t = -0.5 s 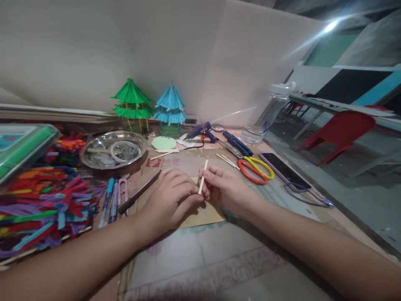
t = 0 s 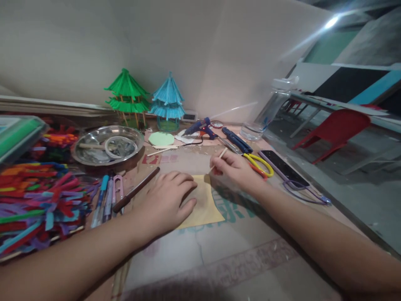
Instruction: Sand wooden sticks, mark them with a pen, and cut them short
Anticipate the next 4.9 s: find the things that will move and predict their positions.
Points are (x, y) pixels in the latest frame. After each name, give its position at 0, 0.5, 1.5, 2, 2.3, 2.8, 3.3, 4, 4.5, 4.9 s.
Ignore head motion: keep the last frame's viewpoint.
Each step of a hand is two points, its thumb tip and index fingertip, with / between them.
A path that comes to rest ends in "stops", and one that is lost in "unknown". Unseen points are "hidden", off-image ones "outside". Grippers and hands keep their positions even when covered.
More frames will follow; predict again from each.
short wooden stick: (218, 160) (211, 176) (211, 172) (211, 166) (206, 172) (209, 169) (209, 168) (204, 173) (206, 175) (209, 174)
left hand: (195, 199)/(197, 189) (195, 201)/(197, 193) (194, 200)/(197, 194) (196, 199)/(196, 191) (197, 199)/(197, 189) (196, 199)/(196, 191) (195, 199)/(196, 192) (193, 179)/(195, 183) (194, 181)/(194, 182) (198, 186)/(195, 188)
right hand: (209, 159)/(214, 168) (203, 174)/(204, 181) (201, 173)/(204, 182) (200, 172)/(203, 179) (199, 172)/(202, 179) (200, 173)/(202, 180) (200, 172)/(202, 180) (202, 173)/(202, 176) (202, 174)/(205, 180) (204, 169)/(208, 179)

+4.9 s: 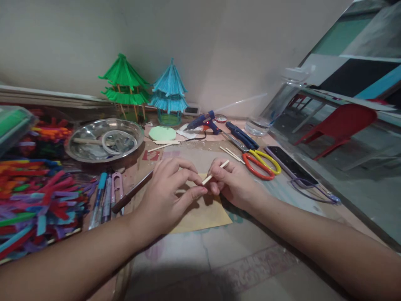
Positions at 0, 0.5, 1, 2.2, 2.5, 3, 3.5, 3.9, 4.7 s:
short wooden stick: (216, 172) (217, 171) (219, 166) (214, 170) (212, 172) (212, 171) (213, 168) (210, 173) (206, 174)
left hand: (204, 185)/(200, 187) (203, 188)/(205, 190) (197, 197)/(204, 188) stops
right hand: (212, 167)/(214, 177) (216, 164)/(212, 172) (213, 163)/(216, 174) (204, 171)/(206, 180) (203, 172)/(204, 181) (202, 172)/(203, 181) (203, 172)/(205, 182) (201, 172)/(203, 182) (200, 173)/(201, 180)

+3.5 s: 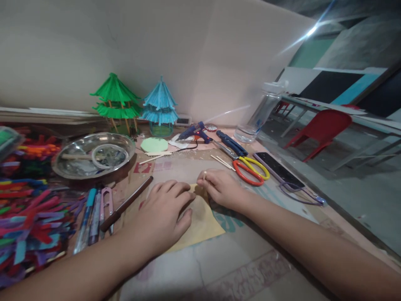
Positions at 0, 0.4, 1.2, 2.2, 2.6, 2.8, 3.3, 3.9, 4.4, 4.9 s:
short wooden stick: (204, 179) (202, 184) (198, 185) (205, 176) (203, 185) (202, 184) (196, 201) (193, 206) (202, 179) (208, 181)
left hand: (188, 210)/(194, 202) (188, 210)/(194, 200) (188, 209)/(193, 200) (191, 193)/(189, 191) (185, 188)/(188, 189) (191, 193)/(189, 192) (188, 191)/(186, 193) (188, 190)/(186, 191) (182, 185)/(182, 191) (193, 211)/(197, 201)
right hand: (195, 184)/(197, 193) (193, 184)/(196, 193) (192, 184)/(194, 192) (202, 177)/(206, 178) (198, 188)/(200, 189) (199, 182)/(201, 186) (192, 197)/(193, 207) (191, 202)/(187, 212) (198, 183)/(194, 177) (201, 179)/(203, 190)

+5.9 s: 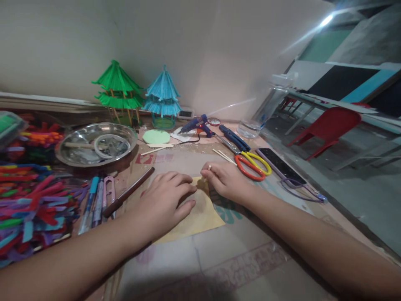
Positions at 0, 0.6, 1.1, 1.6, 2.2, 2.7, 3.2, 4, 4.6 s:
short wooden stick: (208, 171) (206, 176) (206, 173) (200, 172) (190, 188) (188, 189) (187, 184) (210, 170) (203, 179)
yellow sandpaper sheet: (192, 208) (192, 208) (192, 208) (192, 208) (192, 208) (192, 208) (192, 208) (192, 208) (187, 199)
left hand: (193, 201)/(196, 192) (193, 201)/(196, 192) (192, 201)/(196, 193) (193, 189)/(193, 187) (188, 181)/(187, 190) (189, 181)/(185, 189) (184, 182)/(190, 189) (188, 196)/(191, 190) (187, 193)/(189, 190)
right hand: (199, 173)/(201, 183) (196, 173)/(200, 182) (196, 172)/(199, 182) (201, 163)/(205, 172) (187, 193)/(190, 199) (186, 194)/(185, 200) (183, 198)/(191, 196) (202, 167)/(208, 172) (196, 177)/(198, 187)

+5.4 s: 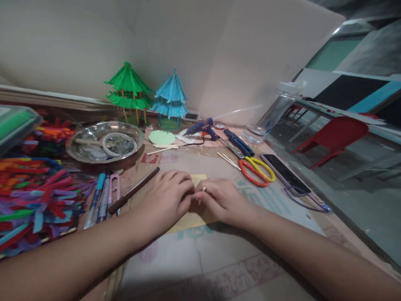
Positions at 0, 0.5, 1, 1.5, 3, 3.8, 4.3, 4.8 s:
short wooden stick: (202, 194) (201, 199) (203, 180) (199, 196) (209, 189) (208, 188) (209, 187) (209, 182)
yellow sandpaper sheet: (194, 203) (190, 203) (190, 203) (190, 203) (190, 189) stops
left hand: (193, 195)/(192, 195) (192, 197)/(192, 196) (194, 183)/(194, 185) (193, 183)/(192, 177) (191, 192)/(193, 189) (191, 193)/(191, 192) stops
right hand: (197, 188)/(201, 199) (194, 192)/(202, 207) (202, 179)/(207, 183) (194, 192)/(196, 195) (201, 184)/(204, 200) (198, 186)/(203, 199) (197, 185)/(201, 198) (198, 183)/(201, 195)

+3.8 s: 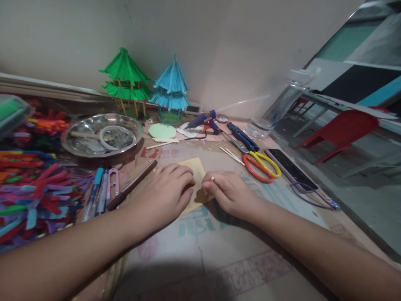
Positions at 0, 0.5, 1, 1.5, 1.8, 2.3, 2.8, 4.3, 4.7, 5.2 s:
short wooden stick: (210, 183) (211, 182) (211, 178) (208, 178) (210, 175) (207, 174) (209, 167) (199, 167) (151, 145) (160, 139)
left hand: (191, 189)/(191, 187) (191, 187)/(191, 188) (191, 188)/(191, 187) (192, 188)/(191, 188) (192, 188)/(191, 186) (192, 187)/(192, 185) (194, 180)/(195, 180) (188, 190)/(191, 188) (187, 190)/(190, 189) (187, 186)/(193, 185)
right hand: (199, 181)/(204, 195) (198, 180)/(202, 194) (198, 178)/(202, 191) (197, 179)/(201, 192) (197, 175)/(201, 188) (197, 176)/(199, 188) (211, 163)/(208, 169) (206, 165)/(201, 168) (169, 147)/(166, 147) (229, 149)/(230, 149)

